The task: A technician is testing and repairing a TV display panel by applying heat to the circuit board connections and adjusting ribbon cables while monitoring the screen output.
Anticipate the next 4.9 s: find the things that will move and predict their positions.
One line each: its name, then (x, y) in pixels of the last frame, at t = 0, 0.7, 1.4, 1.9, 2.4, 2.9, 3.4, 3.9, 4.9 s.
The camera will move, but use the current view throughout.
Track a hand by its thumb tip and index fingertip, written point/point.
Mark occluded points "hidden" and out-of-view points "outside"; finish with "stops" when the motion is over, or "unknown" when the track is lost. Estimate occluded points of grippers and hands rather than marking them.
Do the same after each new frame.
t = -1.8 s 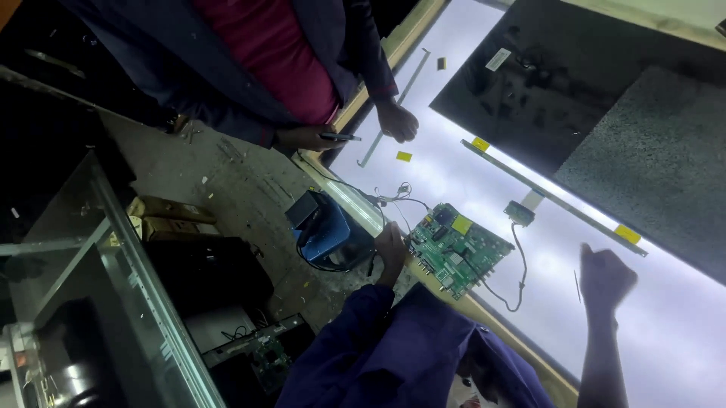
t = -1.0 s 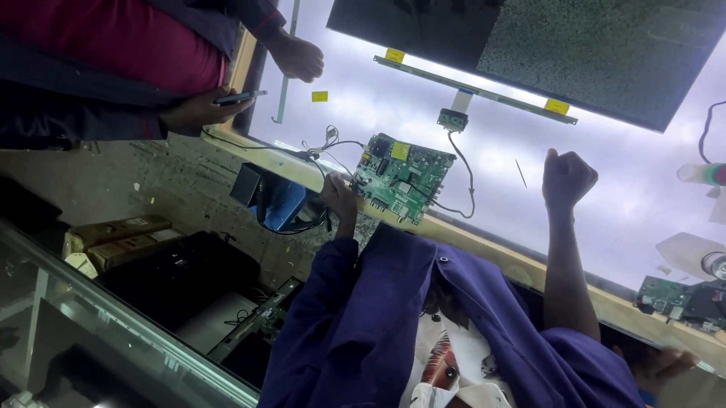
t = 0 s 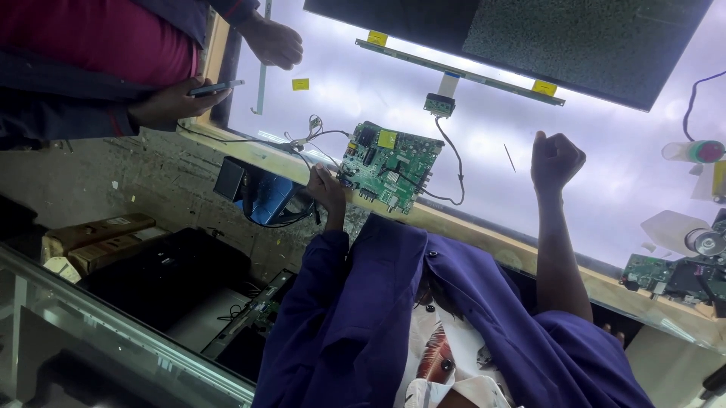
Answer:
left hand: (316, 166)/(330, 177) (317, 166)/(329, 177) (316, 166)/(329, 177) (334, 105)/(343, 122) (365, 39)/(368, 29) (362, 34)/(367, 27) (365, 36)/(372, 27) (388, 66)/(394, 56) (416, 189)/(427, 184)

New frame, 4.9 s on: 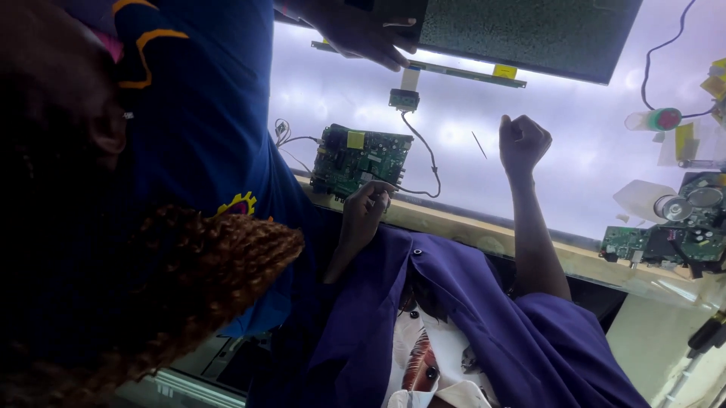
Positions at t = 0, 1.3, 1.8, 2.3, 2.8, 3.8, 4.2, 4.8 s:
left hand: (384, 197)/(394, 191) (404, 91)/(406, 93) (406, 60)/(408, 61) (399, 57)/(403, 59) (404, 62)/(401, 60) (390, 213)/(392, 208) (337, 195)/(340, 197) (306, 141)/(303, 143)
right hand: (509, 117)/(510, 136) (441, 82)/(458, 95) (410, 72)/(436, 72) (407, 72)/(433, 62) (421, 65)/(433, 71) (507, 134)/(512, 150) (493, 131)/(504, 153) (353, 152)/(360, 151)

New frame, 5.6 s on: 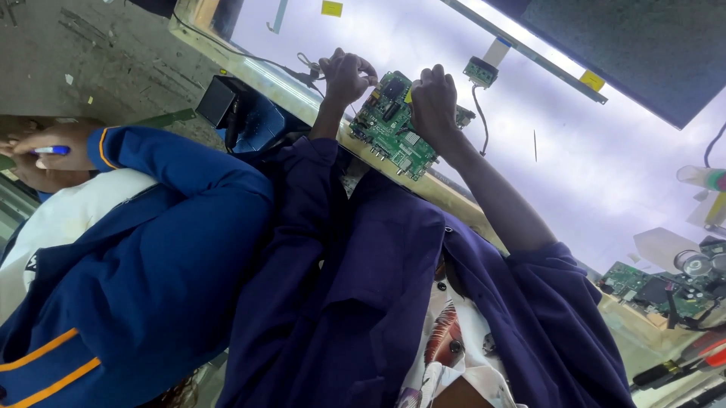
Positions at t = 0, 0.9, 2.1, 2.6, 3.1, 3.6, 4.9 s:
small green adapter board with white ribbon cable: (481, 71) (481, 71) (481, 71) (481, 71) (481, 71) (481, 71) (485, 51)
thin black power cable with plug: (371, 82) (369, 78) (360, 63) stops
left hand: (378, 76)/(371, 75) (366, 78)/(367, 64) outside outside outside (465, 11)/outside (502, 37)/(480, 28)
right hand: (427, 100)/(424, 108) (412, 108)/(424, 98) (554, 66)/(558, 58) (556, 58)/(556, 55) (528, 42)/(528, 42) (509, 25)/(506, 26) (537, 63)/(540, 40)

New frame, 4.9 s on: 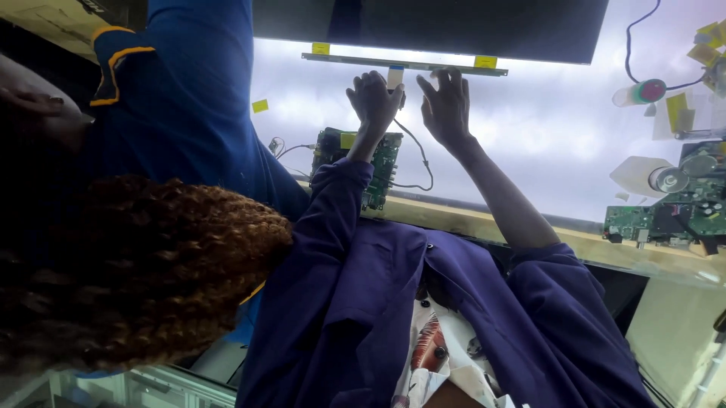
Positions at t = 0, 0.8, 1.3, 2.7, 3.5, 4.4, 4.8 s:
small green adapter board with white ribbon cable: (396, 97) (405, 113) stops
small white scrap of tissue: hidden hidden hidden hidden (441, 215) (491, 182) (584, 129)
left hand: (402, 82)/(381, 85) (408, 110)/(392, 100) (442, 172)/(439, 162) (425, 208)/(427, 198) (438, 217)/(436, 212) (445, 209)/(446, 198) (442, 207)/(449, 201)
right hand: (431, 94)/(420, 78) (444, 119)/(436, 89) (627, 248)/(603, 242) outside (443, 222)/(443, 209) (493, 181)/(493, 178) (584, 131)/(586, 126)

